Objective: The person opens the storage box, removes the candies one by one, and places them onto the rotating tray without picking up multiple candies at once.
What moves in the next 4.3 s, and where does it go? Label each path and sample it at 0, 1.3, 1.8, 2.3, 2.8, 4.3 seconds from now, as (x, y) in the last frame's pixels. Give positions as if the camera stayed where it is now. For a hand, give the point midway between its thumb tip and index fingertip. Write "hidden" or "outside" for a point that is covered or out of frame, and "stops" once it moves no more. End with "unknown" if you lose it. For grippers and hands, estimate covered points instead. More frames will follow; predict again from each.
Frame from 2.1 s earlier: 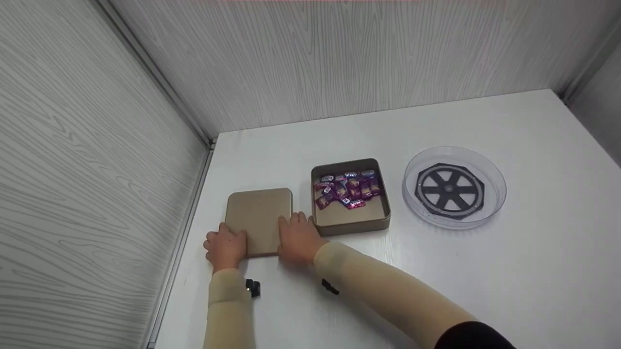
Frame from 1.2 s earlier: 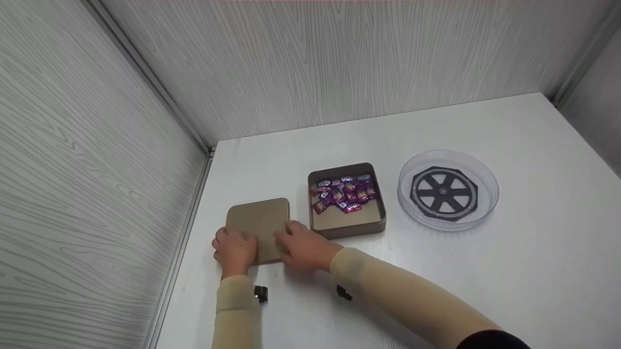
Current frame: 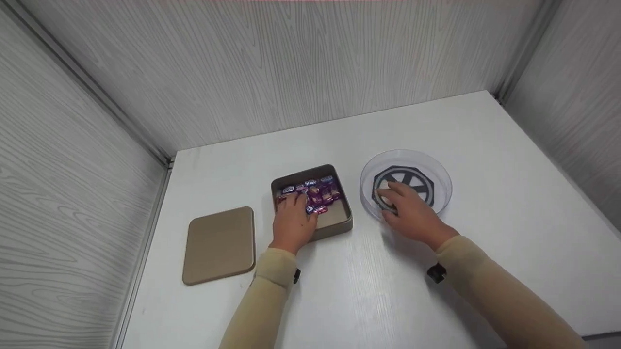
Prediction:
purple wrapped candy: (319, 210) (319, 210) (319, 210) (319, 210) (333, 202) (352, 207)
left hand: (306, 199) (306, 204) (301, 198) (308, 190) (326, 195) (341, 200)
right hand: (377, 197) (373, 193) (362, 193) (352, 192) (342, 197) (342, 202)

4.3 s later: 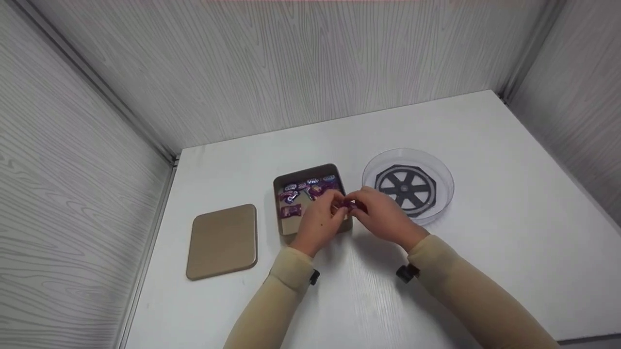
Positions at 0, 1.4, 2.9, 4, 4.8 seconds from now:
purple wrapped candy: (353, 206) (388, 204) (389, 204) hidden hidden
purple wrapped candy: hidden hidden hidden (328, 199) (349, 204)
left hand: (341, 198) (327, 198) (318, 205) (321, 192) (345, 197)
right hand: (343, 200) (386, 194) (383, 191) (367, 194) (351, 197)

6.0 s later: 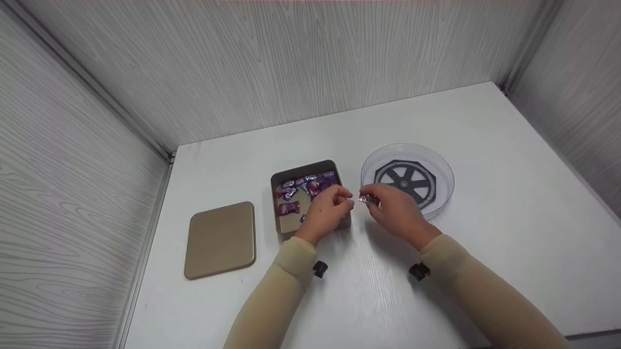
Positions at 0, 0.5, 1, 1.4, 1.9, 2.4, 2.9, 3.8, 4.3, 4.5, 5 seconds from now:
purple wrapped candy: (362, 199) hidden hidden hidden hidden hidden (407, 195) (415, 194) stops
left hand: (348, 194) (327, 196) (317, 197) (313, 200) (318, 190) (316, 193) (313, 197) (319, 183) (344, 193) (349, 195) (359, 202)
right hand: (360, 193) (388, 186) (394, 188) (392, 184) (389, 185) (391, 187) (392, 189) (369, 198) (348, 204) (350, 205) (359, 211)

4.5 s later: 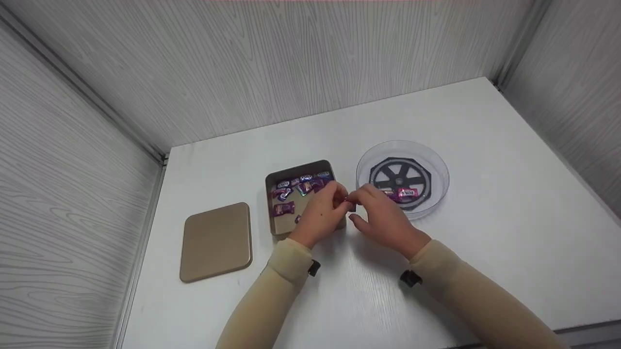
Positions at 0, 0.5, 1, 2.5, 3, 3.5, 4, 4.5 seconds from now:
purple wrapped candy: (350, 206) (353, 205) (370, 203) hidden hidden hidden (402, 186) (402, 186)
purple wrapped candy: (298, 219) (298, 219) (298, 219) (306, 223) (311, 214) (317, 203) (343, 209) (348, 213)
left hand: (345, 194) (355, 201) (342, 200) (298, 214) (302, 205) (311, 196) (336, 200) (345, 206)
right hand: (346, 204) (355, 210) (371, 198) (388, 178) (386, 180) (369, 190) (341, 206) (342, 213)

